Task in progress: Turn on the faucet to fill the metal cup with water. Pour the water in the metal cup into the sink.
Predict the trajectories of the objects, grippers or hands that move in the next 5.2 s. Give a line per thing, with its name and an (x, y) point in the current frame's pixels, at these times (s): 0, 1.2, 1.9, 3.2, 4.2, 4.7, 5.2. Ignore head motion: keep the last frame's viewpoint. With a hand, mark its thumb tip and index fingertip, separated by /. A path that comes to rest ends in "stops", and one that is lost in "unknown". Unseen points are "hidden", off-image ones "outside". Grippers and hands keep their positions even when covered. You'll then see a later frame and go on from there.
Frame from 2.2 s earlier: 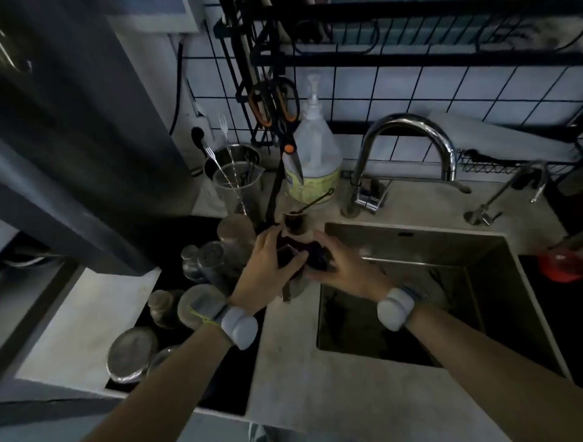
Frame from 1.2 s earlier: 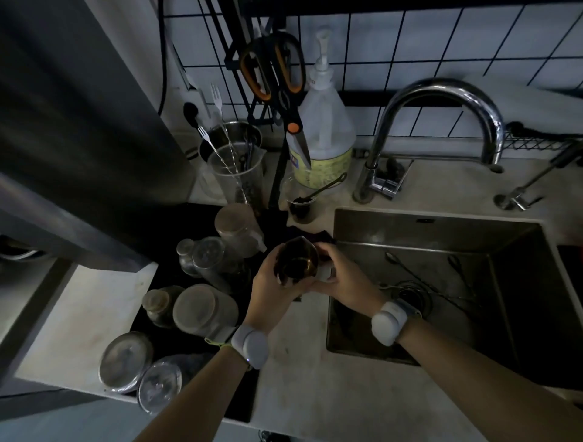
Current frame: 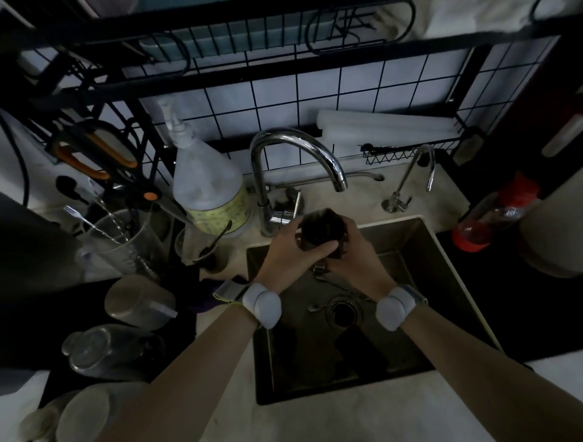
metal cup with handle: (322, 237) (343, 220) (344, 219) (340, 223) (327, 278) (326, 287) (321, 294)
left hand: (336, 241)/(316, 217) (307, 188)/(303, 193) (310, 190)/(306, 196) (301, 175)/(309, 181) (338, 315)/(329, 254) (329, 333)/(309, 260) (326, 332)/(314, 270)
right hand: (314, 259)/(330, 218) (333, 238)/(349, 197) (335, 237)/(350, 197) (328, 241)/(347, 201) (321, 303)/(329, 264) (316, 306)/(328, 267) (311, 309)/(325, 271)

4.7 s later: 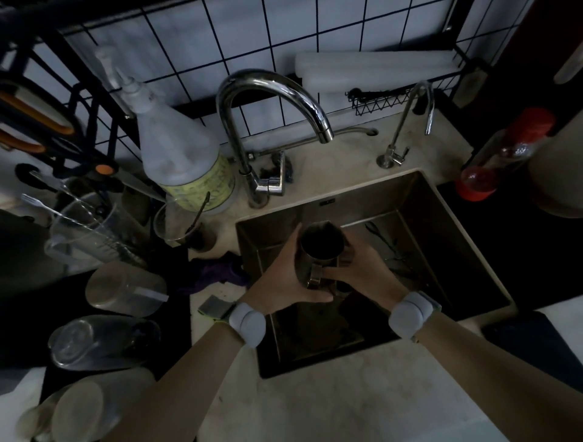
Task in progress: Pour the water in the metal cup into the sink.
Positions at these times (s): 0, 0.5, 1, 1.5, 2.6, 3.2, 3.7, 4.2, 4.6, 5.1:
metal cup with handle: (321, 252) (317, 260) (320, 271) (315, 287) (314, 307) (316, 309) (316, 314) (312, 301) (292, 289) (239, 298)
left hand: (328, 300)/(300, 227) (325, 299)/(307, 236) (328, 306)/(313, 247) (319, 316)/(315, 267) (327, 311)/(326, 299) (333, 289)/(320, 303) (325, 283)/(310, 308) (323, 276)/(313, 294) (310, 306)/(289, 256) (262, 336)/(213, 271)
right hand: (312, 274)/(321, 231) (307, 277)/(318, 235) (340, 283)/(323, 251) (334, 305)/(328, 295) (343, 310)/(351, 309) (342, 310)/(342, 309) (343, 307)/(344, 318) (338, 294)/(329, 301) (318, 273)/(312, 273) (271, 285)/(258, 275)

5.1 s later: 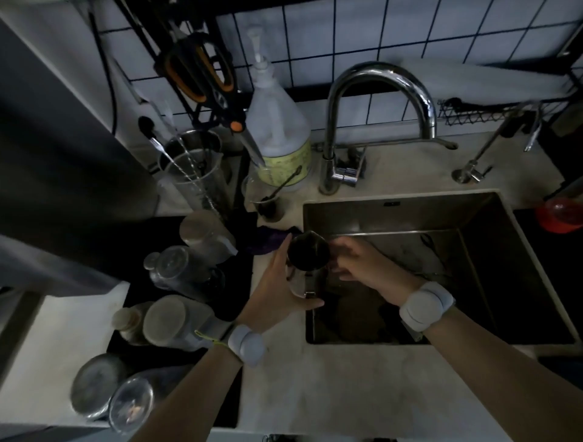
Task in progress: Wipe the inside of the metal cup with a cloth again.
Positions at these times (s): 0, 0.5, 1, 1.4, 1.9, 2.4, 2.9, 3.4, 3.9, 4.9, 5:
metal cup with handle: (308, 264) (269, 280) (262, 285) (264, 282) (268, 277) (263, 269) (266, 274) (275, 277) (273, 274) (266, 267) (266, 266)
purple cloth: (268, 240) (268, 240) (270, 241) (280, 243) (296, 245) (288, 251) (303, 260) (302, 241) (301, 255) (283, 249) (285, 248)
left hand: (323, 301)/(289, 235) (291, 314)/(254, 255) (286, 321)/(248, 259) (288, 317)/(250, 259) (290, 289)/(250, 249) (281, 277)/(254, 247) (282, 286)/(251, 247) (291, 295)/(274, 252) (284, 292)/(269, 248) (274, 254)/(252, 244) (273, 253)/(253, 245)
right hand: (339, 260)/(326, 249) (297, 245)/(285, 244) (274, 254)/(273, 232) (293, 250)/(283, 238) (297, 256)/(289, 232) (290, 264)/(279, 235) (307, 266)/(297, 248) (311, 246)/(287, 228) (302, 255)/(286, 239) (293, 265)/(280, 232) (293, 267)/(280, 233)

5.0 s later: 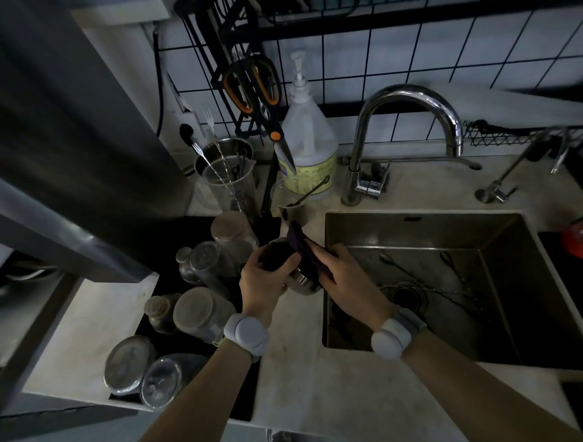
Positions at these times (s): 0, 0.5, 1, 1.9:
purple cloth: (308, 252) (323, 259) (314, 251) (285, 235)
left hand: (298, 254)/(278, 246) (289, 250)/(270, 246) (309, 285)/(280, 250) (305, 284)/(283, 249)
right hand: (316, 269)/(306, 236) (335, 271)/(324, 244) (326, 256)/(314, 239) (308, 237)/(287, 223)

